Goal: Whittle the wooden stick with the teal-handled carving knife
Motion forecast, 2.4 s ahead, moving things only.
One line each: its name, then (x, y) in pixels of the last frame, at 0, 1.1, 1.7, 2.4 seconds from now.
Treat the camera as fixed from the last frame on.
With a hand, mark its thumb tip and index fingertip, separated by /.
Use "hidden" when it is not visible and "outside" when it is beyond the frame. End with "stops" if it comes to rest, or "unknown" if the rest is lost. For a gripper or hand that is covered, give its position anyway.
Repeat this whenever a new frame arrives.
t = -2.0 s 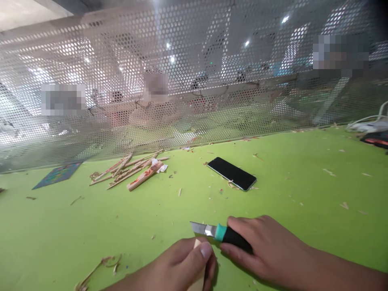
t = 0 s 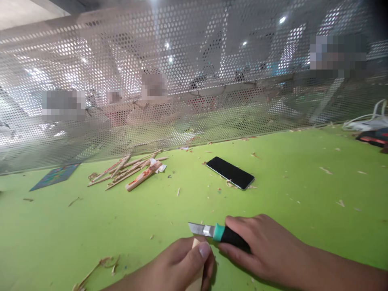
teal and black carving knife: (219, 234) (219, 234) (219, 229) (221, 210)
pale wooden stick: (196, 273) (196, 274) (196, 273) (190, 252)
left hand: (208, 238)/(211, 287) (207, 236)/(210, 284) (206, 237)/(210, 286) (206, 248)/(203, 255)
right hand: (221, 244)/(231, 241) (221, 244)/(233, 242) (220, 239)/(232, 241) (219, 217)/(231, 229)

